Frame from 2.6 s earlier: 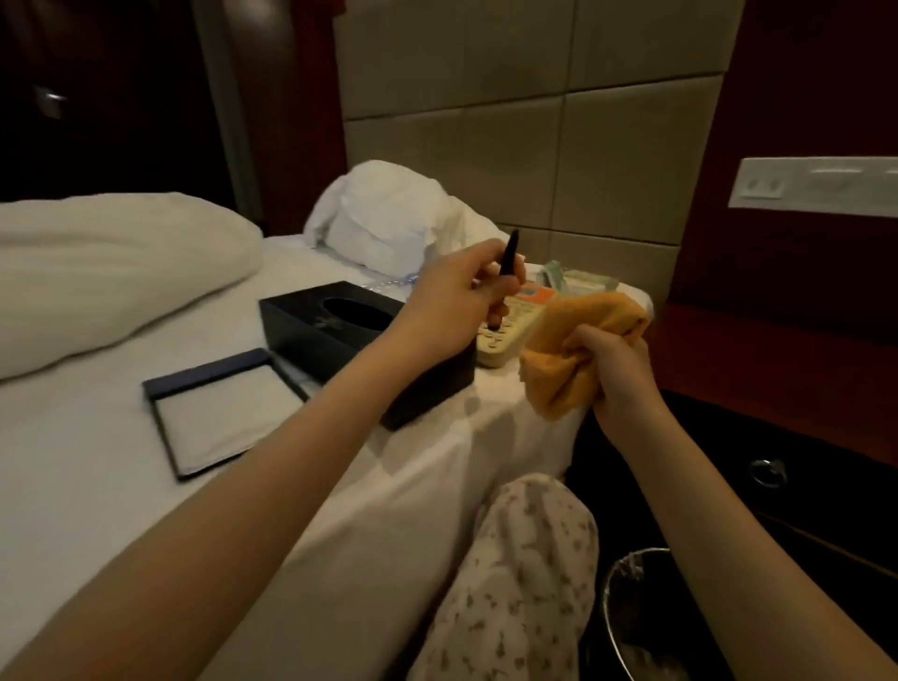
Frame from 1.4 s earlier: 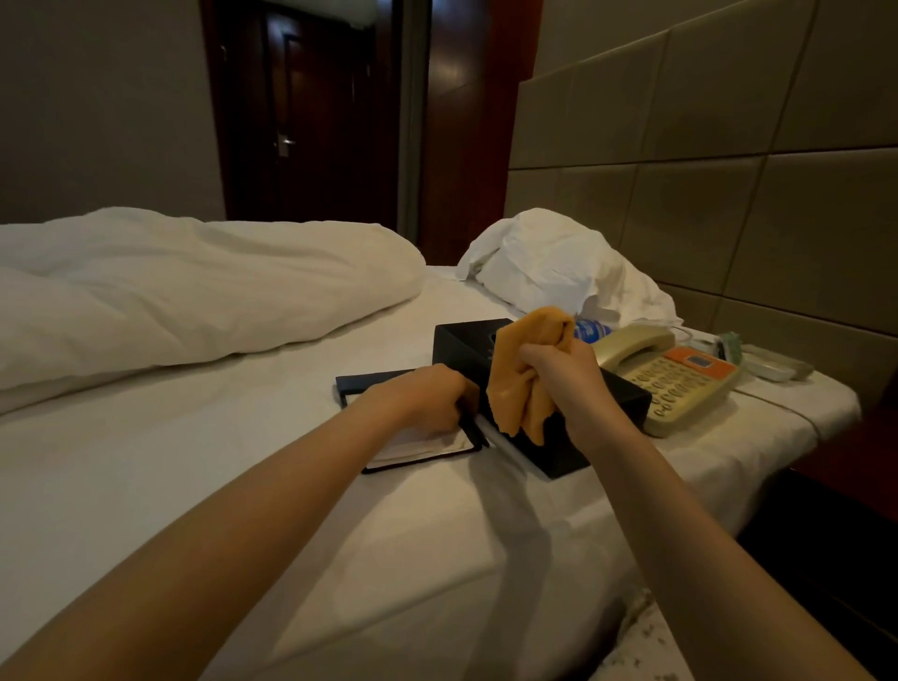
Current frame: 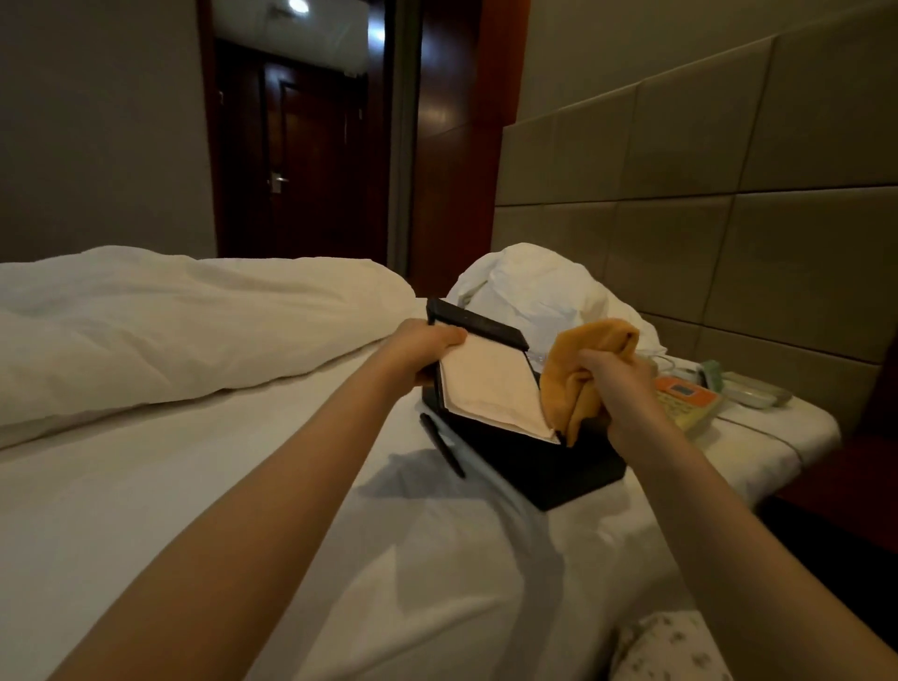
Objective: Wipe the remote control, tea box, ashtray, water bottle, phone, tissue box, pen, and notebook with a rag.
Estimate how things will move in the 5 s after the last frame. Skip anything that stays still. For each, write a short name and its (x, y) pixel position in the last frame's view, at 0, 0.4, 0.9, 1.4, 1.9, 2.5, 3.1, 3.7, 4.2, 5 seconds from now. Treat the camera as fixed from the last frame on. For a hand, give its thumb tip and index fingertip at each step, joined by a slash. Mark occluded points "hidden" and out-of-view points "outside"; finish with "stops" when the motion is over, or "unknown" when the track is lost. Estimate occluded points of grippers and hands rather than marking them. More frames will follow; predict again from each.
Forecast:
orange rag: (579, 372) (802, 424) outside outside outside outside outside outside outside outside
notepad in black holder: (490, 376) (699, 417) outside outside outside outside outside outside outside outside
left hand: (465, 334)/(452, 337) (659, 360)/(652, 359) (858, 469)/(876, 505) outside outside outside outside (884, 600)/(896, 612) outside outside
right hand: (575, 356)/(578, 354) (791, 400)/(801, 406) outside outside outside outside outside outside outside outside

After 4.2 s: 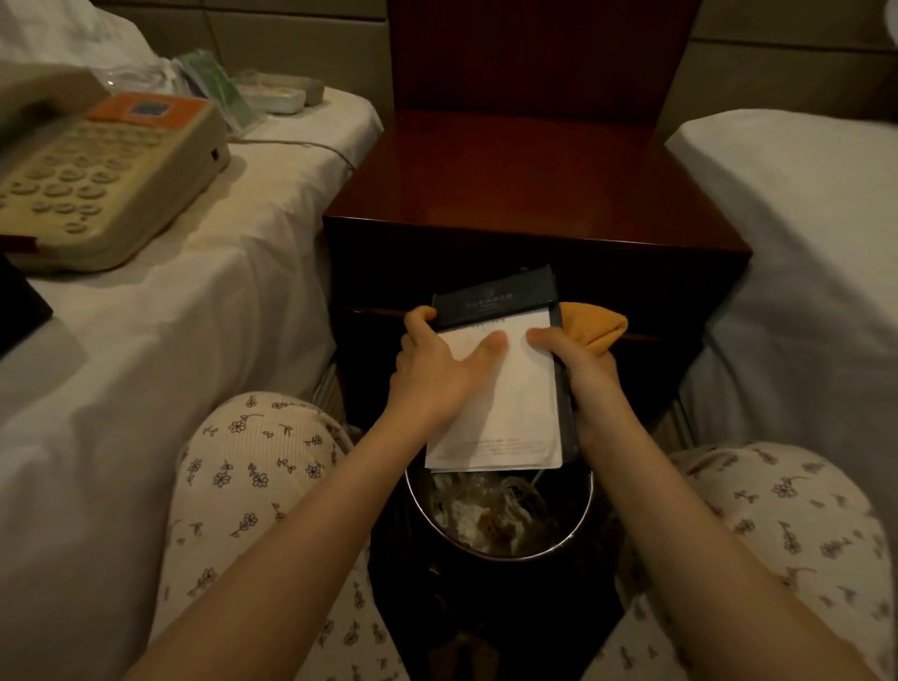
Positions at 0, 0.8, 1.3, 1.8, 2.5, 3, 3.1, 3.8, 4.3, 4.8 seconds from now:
orange rag: (591, 327) (516, 348) (499, 350) (495, 380) (495, 397) (482, 404) (497, 420) (570, 218) outside hidden
notepad in black holder: (502, 376) (469, 403) (473, 421) (455, 401) (427, 374) (413, 369) (421, 371) (420, 225) outside hidden
left hand: (511, 327)/(437, 305) (461, 303)/(509, 340) (473, 316)/(512, 347) (442, 305)/(481, 344) (395, 290)/(443, 318) (387, 275)/(410, 311) (394, 271)/(402, 313) (313, 132)/(327, 176) outside unknown
right hand: (523, 333)/(529, 324) (502, 335)/(495, 325) (482, 350)/(488, 316) (467, 379)/(466, 360) (468, 391)/(463, 383) (457, 413)/(445, 395) (481, 406)/(470, 387) (481, 227)/(468, 191) outside unknown

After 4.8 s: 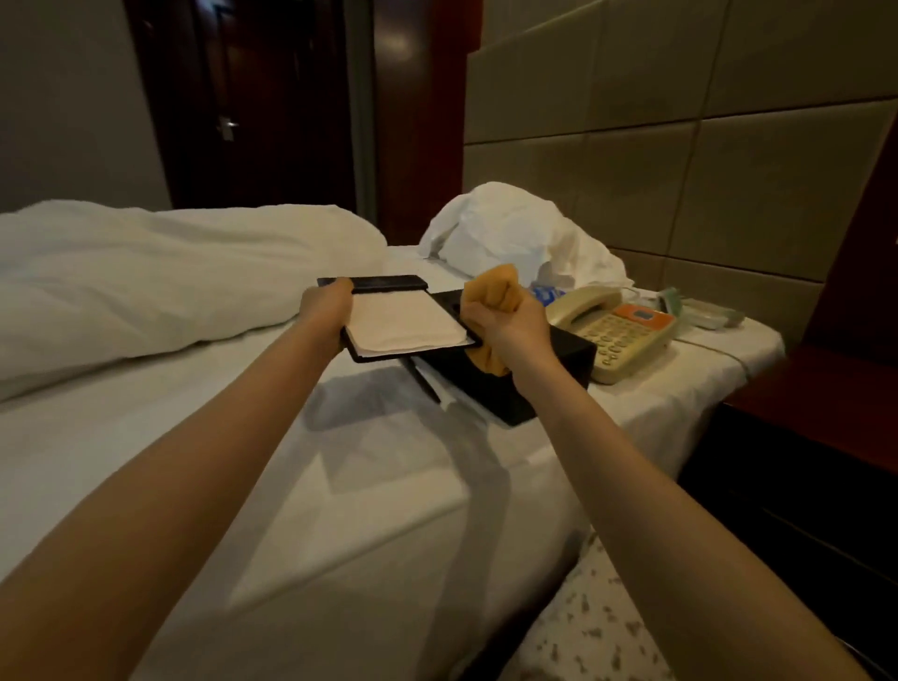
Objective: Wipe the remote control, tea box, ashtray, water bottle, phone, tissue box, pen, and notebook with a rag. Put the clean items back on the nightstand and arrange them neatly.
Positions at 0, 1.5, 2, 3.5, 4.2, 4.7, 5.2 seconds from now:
orange rag: (490, 309) (728, 348) (890, 450) outside outside outside outside
notepad in black holder: (397, 317) (347, 399) hidden hidden hidden hidden hidden
left hand: (350, 283)/(346, 288) (704, 315)/(696, 330) (832, 353)/(832, 376) outside outside (845, 489)/(865, 479) (828, 481)/(868, 471)
right hand: (464, 302)/(476, 301) (726, 328)/(702, 320) outside outside outside outside outside

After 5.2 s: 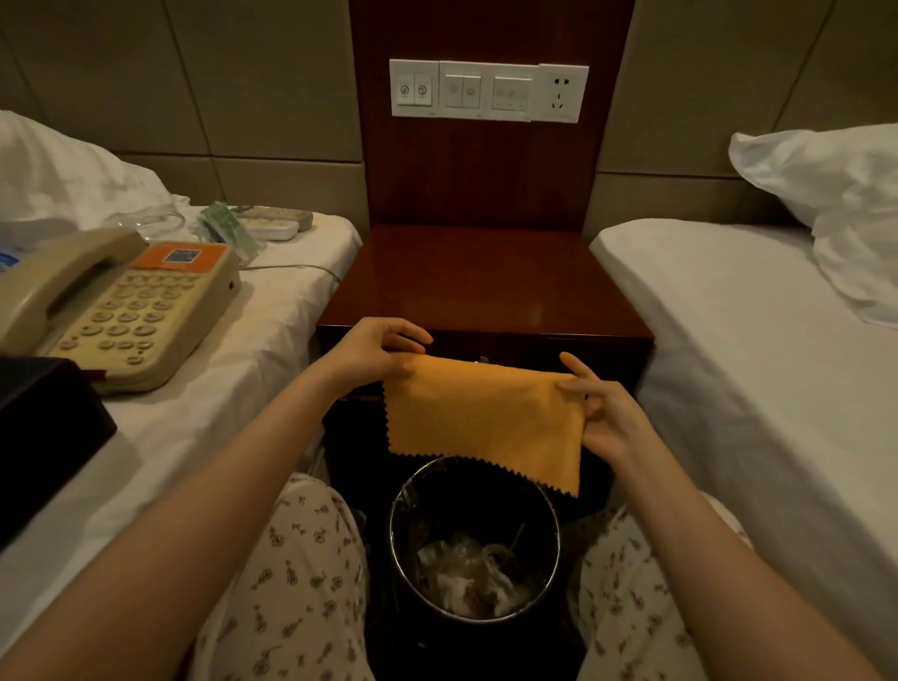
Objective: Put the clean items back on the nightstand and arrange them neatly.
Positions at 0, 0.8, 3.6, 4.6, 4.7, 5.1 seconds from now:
orange rag: (485, 417) (419, 400) (506, 348) (868, 317) (877, 319) (860, 302)
left hand: (415, 366)/(433, 343) (392, 333)/(432, 320) (446, 305)/(507, 310) (778, 302)/(750, 290) (784, 305)/(748, 264) (687, 256)/(679, 228)
right hand: (552, 380)/(552, 355) (497, 432)/(485, 432) (526, 300)/(555, 306) (870, 336)/(891, 339) (873, 343)/outside (737, 271)/(754, 244)

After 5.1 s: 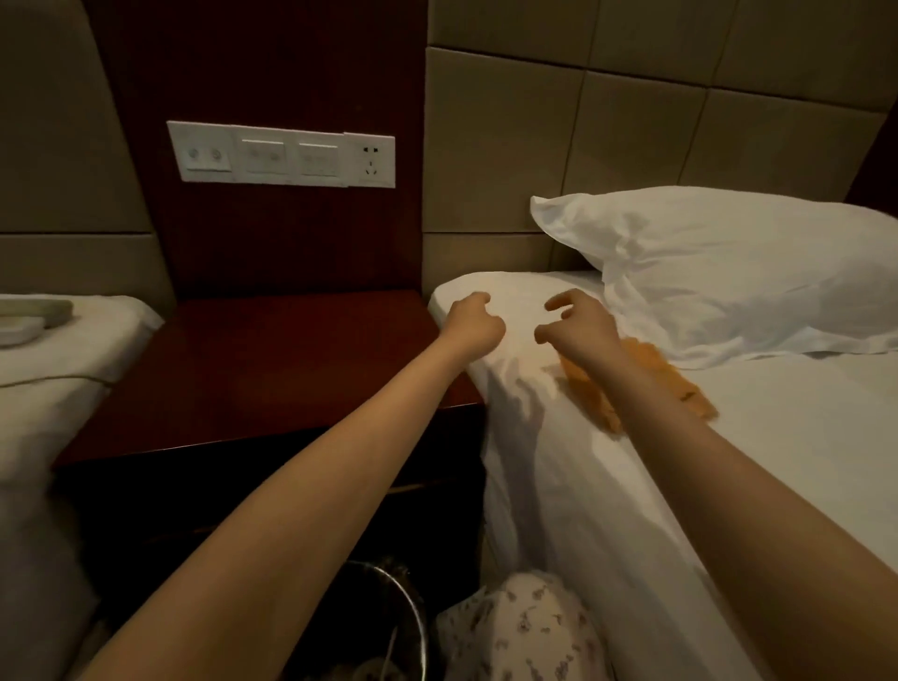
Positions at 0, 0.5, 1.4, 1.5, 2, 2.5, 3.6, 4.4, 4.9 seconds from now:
beige telephone: outside outside outside outside outside outside (228, 310) (220, 315) (216, 313)
left hand: (491, 323)/(483, 294) (191, 305)/(217, 309) outside outside outside outside (143, 311)/(162, 330) (136, 315)/(146, 327) (22, 314)/(49, 325)
right hand: (535, 333)/(546, 305) (267, 327)/(258, 314) outside outside outside (113, 361)/(89, 373) (283, 285)/(274, 296) (273, 287)/(279, 299) (162, 288)/(167, 302)

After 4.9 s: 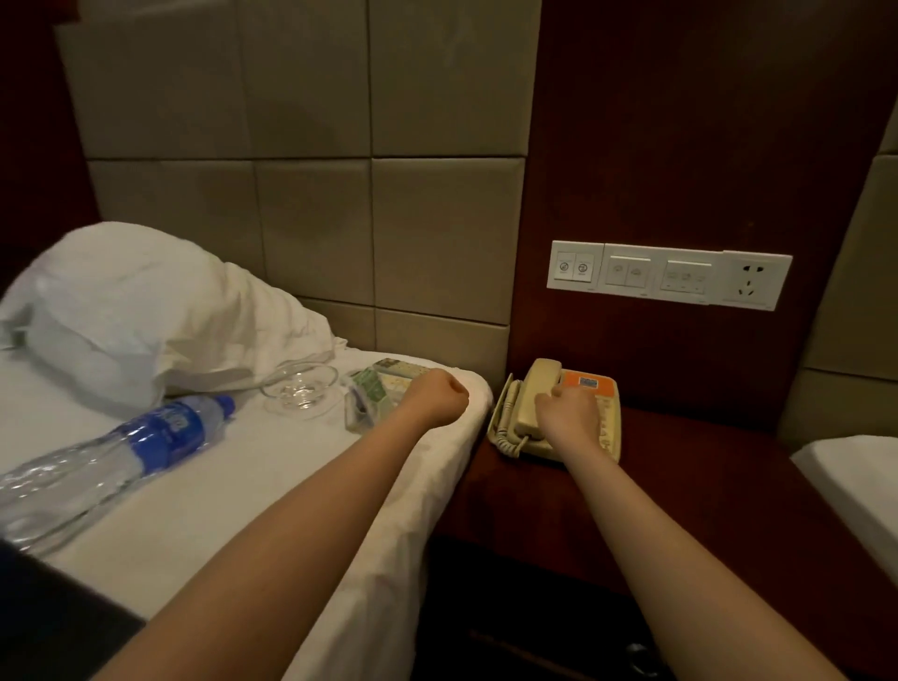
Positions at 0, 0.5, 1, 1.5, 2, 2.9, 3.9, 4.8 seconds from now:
black tissue box: (49, 618) (49, 618) (49, 618) (20, 645) (121, 590) (642, 477) (697, 447) (690, 435)
left hand: (451, 396)/(462, 408) (292, 447)/(302, 444) (46, 534)/(54, 497) outside outside/(21, 664) (662, 596)/(651, 469) (669, 473)/(693, 419) (589, 436)/(598, 394)
right hand: (540, 392)/(535, 403) (380, 442)/(387, 440) (97, 549)/(135, 520) outside/(59, 589) (62, 548)/(174, 504) (649, 449)/(708, 472) (702, 421)/(740, 440) (660, 418)/(677, 408)

